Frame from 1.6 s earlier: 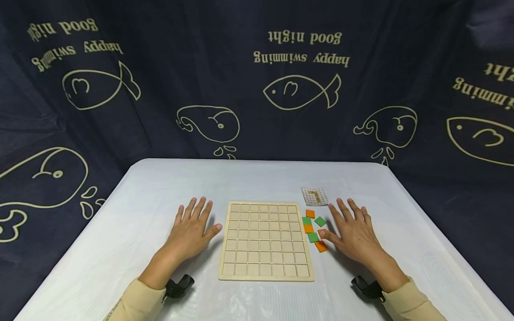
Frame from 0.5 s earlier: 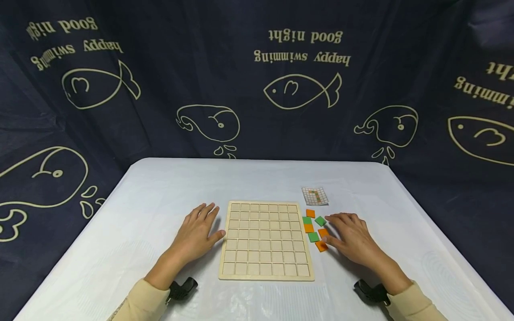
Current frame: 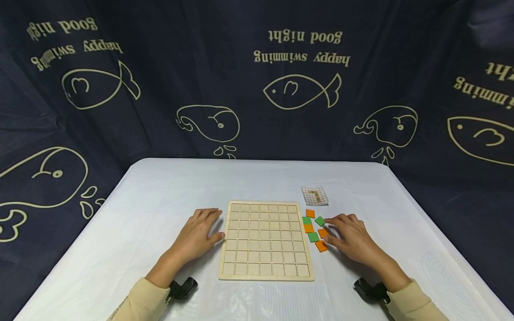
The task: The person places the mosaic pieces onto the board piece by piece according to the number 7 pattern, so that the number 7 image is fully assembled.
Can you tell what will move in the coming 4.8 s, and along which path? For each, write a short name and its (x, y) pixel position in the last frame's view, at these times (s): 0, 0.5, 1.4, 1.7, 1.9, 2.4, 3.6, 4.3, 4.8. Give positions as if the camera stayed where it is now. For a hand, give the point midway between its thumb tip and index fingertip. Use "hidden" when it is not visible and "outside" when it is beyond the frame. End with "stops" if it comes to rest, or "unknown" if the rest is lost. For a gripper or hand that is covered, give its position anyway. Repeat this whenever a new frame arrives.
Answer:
left hand: (222, 223) (224, 226) (227, 229) (227, 230) (228, 231) (228, 233) (231, 236) stops

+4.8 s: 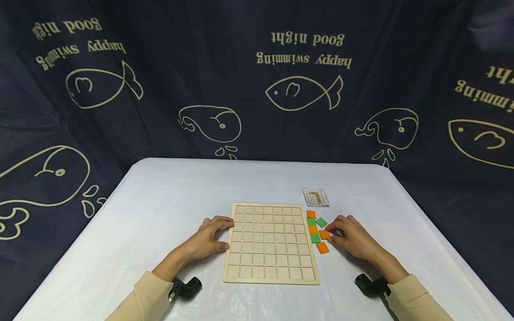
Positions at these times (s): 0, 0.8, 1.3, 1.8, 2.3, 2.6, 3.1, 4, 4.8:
orange square tile: (324, 235) (315, 228) (304, 222) (291, 219) (283, 219) (278, 218) (272, 217) (263, 217) (260, 217)
right hand: (329, 237) (320, 231) (308, 226) (296, 221) (286, 221) (282, 220) (276, 219) (265, 218) (262, 218)

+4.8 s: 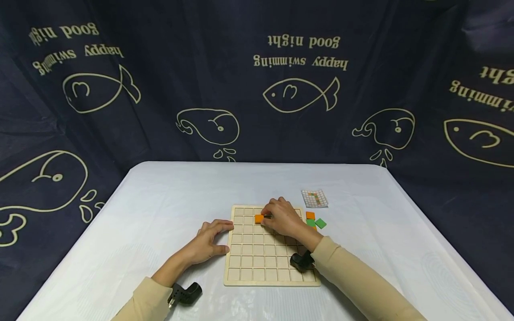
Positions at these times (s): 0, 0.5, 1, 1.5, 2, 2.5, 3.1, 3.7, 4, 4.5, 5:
right hand: (261, 220) (261, 221) (261, 222) (261, 222) (261, 221) (265, 218) (283, 219) (297, 220) (305, 221) (314, 221) (319, 223)

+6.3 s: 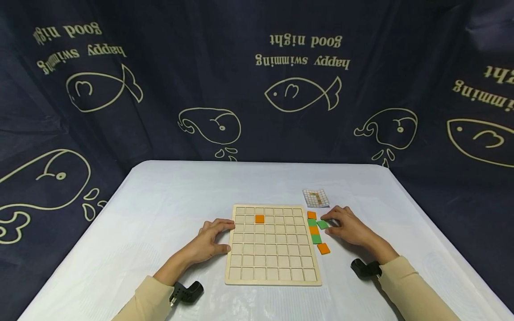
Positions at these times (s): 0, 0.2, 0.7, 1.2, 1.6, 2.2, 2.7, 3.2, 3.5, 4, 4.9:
green square tile: (323, 225) (323, 225) (323, 226) (323, 226) (323, 225) (323, 221) (317, 220) (308, 219) (301, 218) (293, 217) (281, 216)
right hand: (325, 227) (325, 227) (327, 228) (328, 228) (328, 226) (327, 224) (321, 222) (312, 221) (305, 220) (296, 219) (284, 218)

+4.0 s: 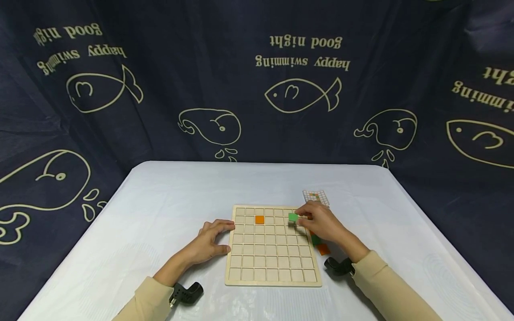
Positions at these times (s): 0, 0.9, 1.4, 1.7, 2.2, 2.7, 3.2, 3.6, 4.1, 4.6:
green square tile: (293, 218) (281, 216) (276, 216) (274, 217) (272, 218) stops
right hand: (296, 219) (284, 219) (279, 219) (277, 219) (274, 220) stops

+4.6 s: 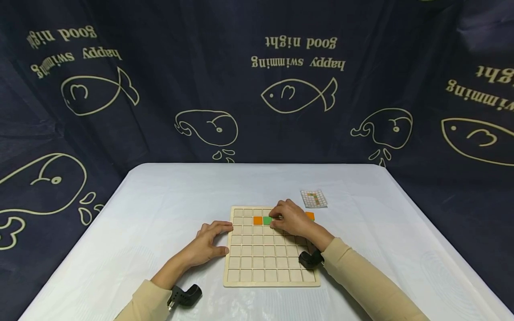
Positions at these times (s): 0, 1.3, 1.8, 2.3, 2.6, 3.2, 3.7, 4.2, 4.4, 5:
right hand: (270, 223) (288, 218) (302, 218) (311, 217) (315, 216) (316, 217) (315, 217) (318, 218) stops

